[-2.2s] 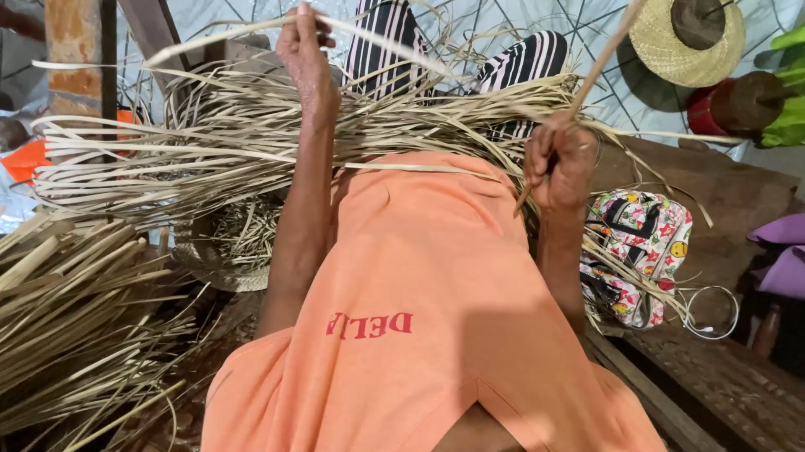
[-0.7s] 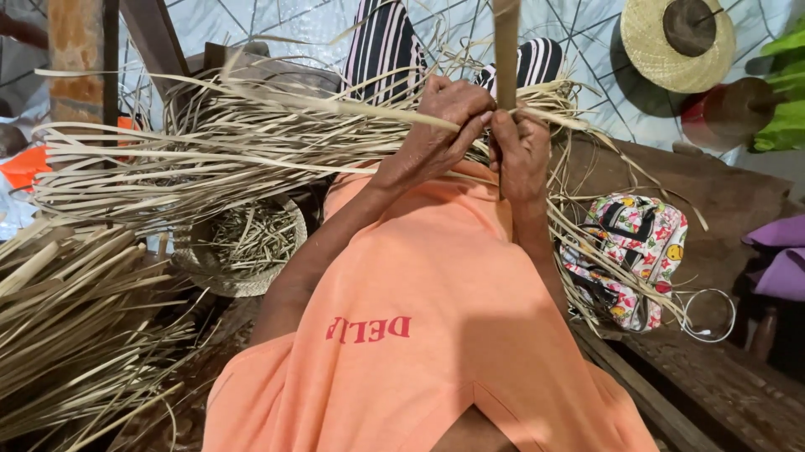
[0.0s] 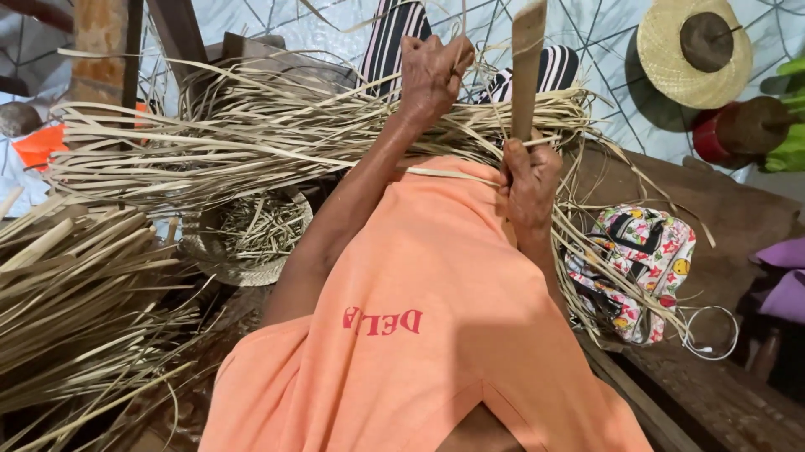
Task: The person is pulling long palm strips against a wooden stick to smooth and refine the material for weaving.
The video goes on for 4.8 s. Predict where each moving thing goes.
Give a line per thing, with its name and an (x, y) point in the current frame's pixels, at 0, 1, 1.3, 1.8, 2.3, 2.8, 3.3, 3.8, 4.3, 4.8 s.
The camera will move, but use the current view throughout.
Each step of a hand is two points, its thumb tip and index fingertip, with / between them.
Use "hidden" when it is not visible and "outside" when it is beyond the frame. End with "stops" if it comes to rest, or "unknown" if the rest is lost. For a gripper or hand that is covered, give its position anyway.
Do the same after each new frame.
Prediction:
flat wooden stick: (523, 94) (500, 74) (498, 66) (519, 70) (569, 124) (548, 104) (522, 101) (532, 106) (665, 136) (463, 124)
single long palm strip: (468, 56) (515, 92) (493, 88) (487, 76) (478, 78) (493, 66) (546, 115) (468, 77) (323, 4) (390, 25)
left hand: (468, 56)/(465, 57) (482, 103)/(492, 82) (480, 112)/(491, 84) (475, 78)/(482, 62) (455, 51)/(457, 49) (475, 78)/(477, 89) (495, 121)/(497, 115) (458, 92)/(473, 87) (331, 12)/(332, 16) outside/(377, 3)
right hand: (511, 142)/(502, 163) (494, 93)/(490, 115) (493, 97)/(487, 124) (505, 116)/(501, 143) (532, 164)/(531, 164) (526, 118)/(523, 120) (510, 116)/(502, 118) (521, 125)/(509, 144) (624, 162)/(598, 171) (467, 163)/(480, 166)

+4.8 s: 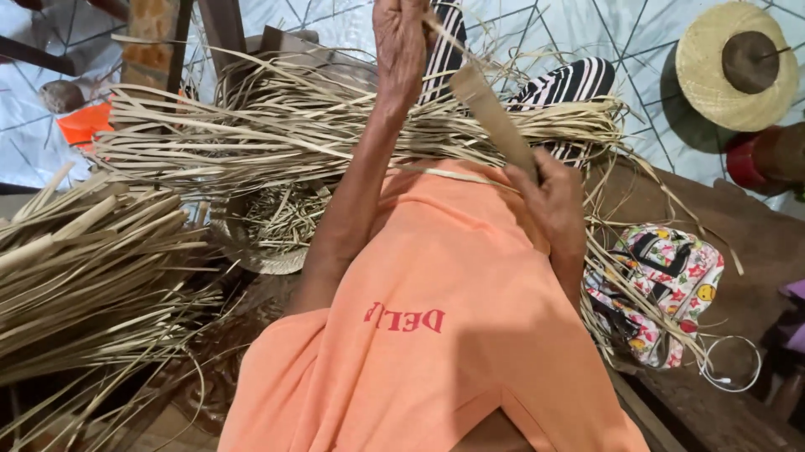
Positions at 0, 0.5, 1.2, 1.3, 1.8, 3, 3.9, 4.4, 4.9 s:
flat wooden stick: (503, 132) (584, 153) (626, 110) (624, 107) (537, 84) (589, 99) (545, 99) (558, 101) (574, 107)
single long palm strip: (443, 33) (467, 63) (496, 81) (487, 70) (518, 101) (481, 73) (496, 78) (499, 97) (543, 143)
left hand: outside/(432, 11) (488, 58)/(501, 55) (489, 64)/(490, 72) (460, 46)/(465, 58) (507, 82)/(508, 99) (438, 51)/(446, 53) (477, 73)/(483, 81) (470, 58)/(480, 51) (531, 142)/(528, 143)
right hand: (504, 170)/(516, 175) (599, 131)/(600, 124) (589, 136)/(590, 128) (584, 135)/(578, 132) (531, 117)/(531, 120) (565, 131)/(556, 141) (531, 143)/(522, 144) (538, 145)/(531, 148) (553, 145)/(544, 162)

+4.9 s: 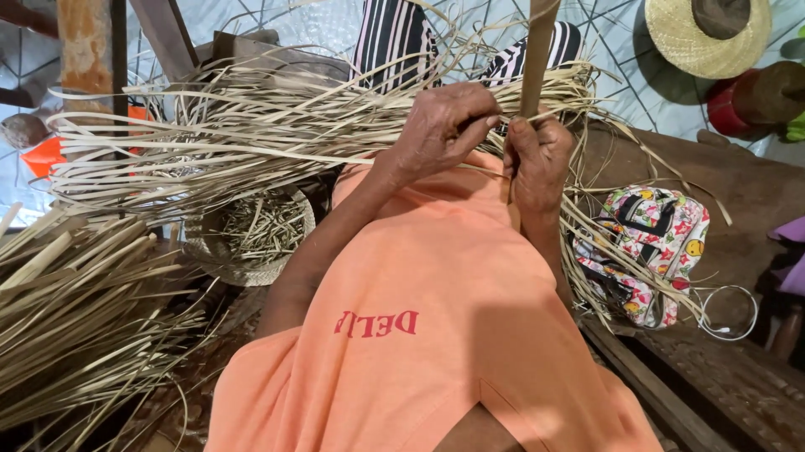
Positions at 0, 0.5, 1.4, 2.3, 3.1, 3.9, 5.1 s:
flat wooden stick: (533, 78) (595, 91) (640, 93) (682, 96) (653, 98) (633, 94) (635, 103)
single long palm strip: (506, 119) (491, 96) (527, 111) (559, 121) (528, 134) (512, 123) (524, 136)
left hand: (492, 120)/(490, 121) (469, 101)/(468, 115) (522, 105)/(529, 117) (537, 141)/(532, 139) (494, 158)/(494, 158) (496, 124)/(495, 139) (497, 156)/(489, 161)
right hand: (517, 121)/(511, 139) (538, 101)/(533, 84) (543, 106)/(556, 97) (584, 109)/(577, 106) (626, 78)/(632, 74) (539, 111)/(559, 108) (573, 112)/(566, 107)

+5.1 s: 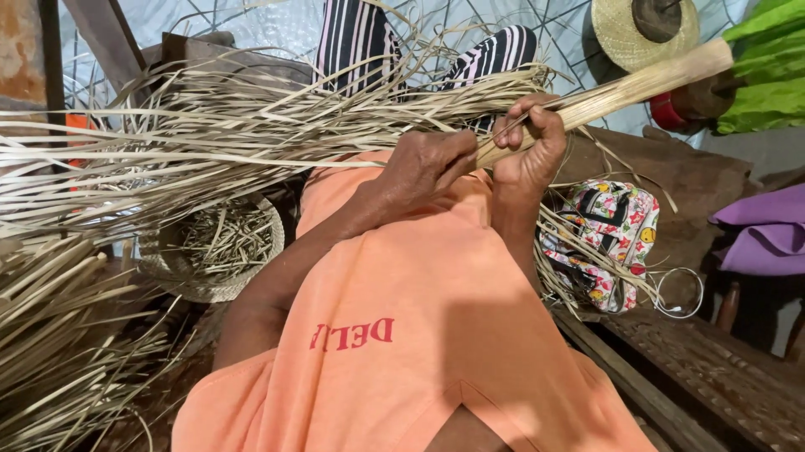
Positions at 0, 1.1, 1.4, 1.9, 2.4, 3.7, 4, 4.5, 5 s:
flat wooden stick: (597, 103) (540, 90) (523, 84) (449, 72) (438, 84) (475, 106) (460, 82) stops
single long palm strip: (497, 136) (469, 125) (480, 112) (480, 147) (470, 151) outside outside (475, 156) (463, 142)
left hand: (472, 156)/(464, 161) (443, 140)/(448, 152) (438, 138)/(446, 150) (452, 155)/(450, 163) (450, 158)/(448, 167) (284, 51)/(292, 60) (321, 59)/(334, 68) (461, 153)/(449, 156) (442, 147)/(436, 152)
right hand: (541, 112)/(534, 108) (525, 116)/(508, 120) (503, 135)/(504, 137) (448, 153)/(451, 145) (450, 157)/(446, 166) (466, 170)/(472, 185) (463, 148)/(462, 163) (452, 144)/(450, 145) (461, 138)/(451, 163)

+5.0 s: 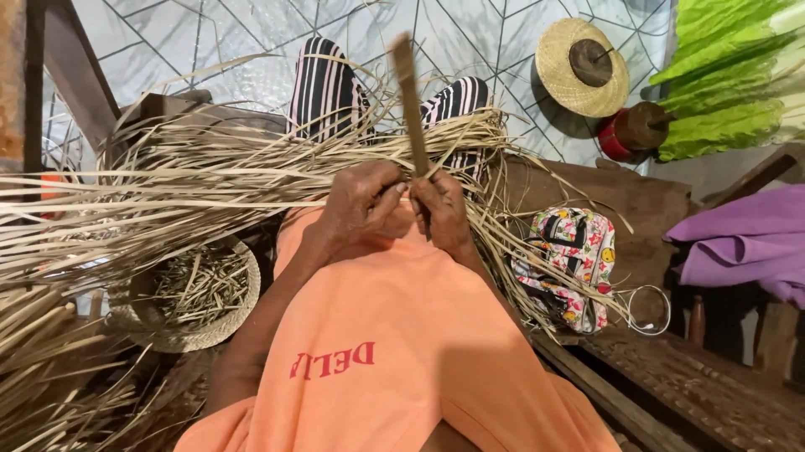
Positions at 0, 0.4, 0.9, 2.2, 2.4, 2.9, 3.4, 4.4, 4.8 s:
flat wooden stick: (414, 126) (430, 117) (414, 127) (395, 130) (426, 125) (418, 121) (395, 134) (391, 135) (379, 149)
single long palm strip: (421, 178) (407, 198) (431, 188) (429, 190) (428, 192) (434, 190) (429, 190) (422, 191) (404, 199)
left hand: (402, 183)/(397, 188) (398, 183)/(390, 186) (413, 191)/(411, 196) (407, 198)/(408, 205) (405, 194)/(405, 194) (409, 196)/(406, 206) (410, 196)/(409, 206) (408, 189)/(402, 201) (386, 171)/(381, 186)
right hand: (419, 175)/(413, 197) (414, 178)/(420, 183) (425, 181)/(421, 203) (412, 189)/(414, 197) (432, 182)/(431, 191) (411, 198)/(421, 192) (414, 193)/(416, 212) (412, 195)/(413, 206) (408, 205)/(405, 213)

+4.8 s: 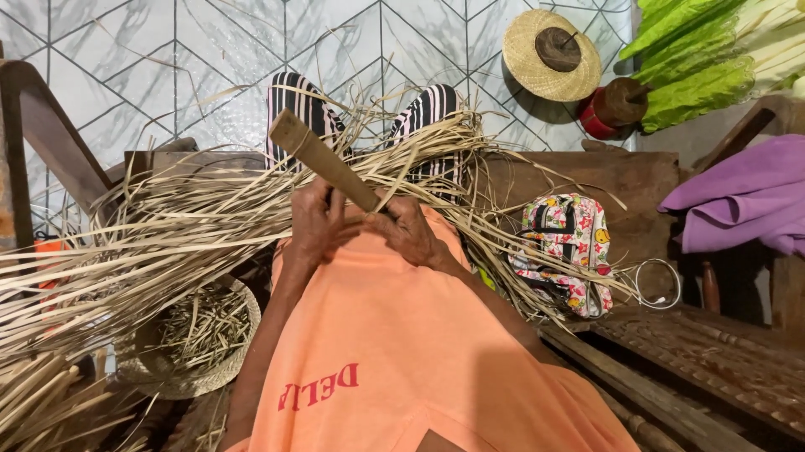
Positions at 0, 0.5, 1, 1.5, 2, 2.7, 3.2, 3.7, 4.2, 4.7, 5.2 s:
flat wooden stick: (330, 167) (325, 190) (340, 205) (392, 154) (337, 191) (330, 192) stops
single long palm strip: (365, 211) (315, 206) (271, 205) (203, 106) hidden hidden hidden hidden hidden hidden hidden
left hand: (344, 187)/(342, 202) (285, 163)/(279, 161) (194, 154)/(196, 149) (194, 138)/(201, 141) (306, 179)/(311, 180) stops
right hand: (366, 216)/(366, 224) (365, 231)/(366, 235) (373, 241)/(381, 244) (397, 206)/(399, 213) (370, 225)/(384, 225) (366, 225)/(384, 225) stops

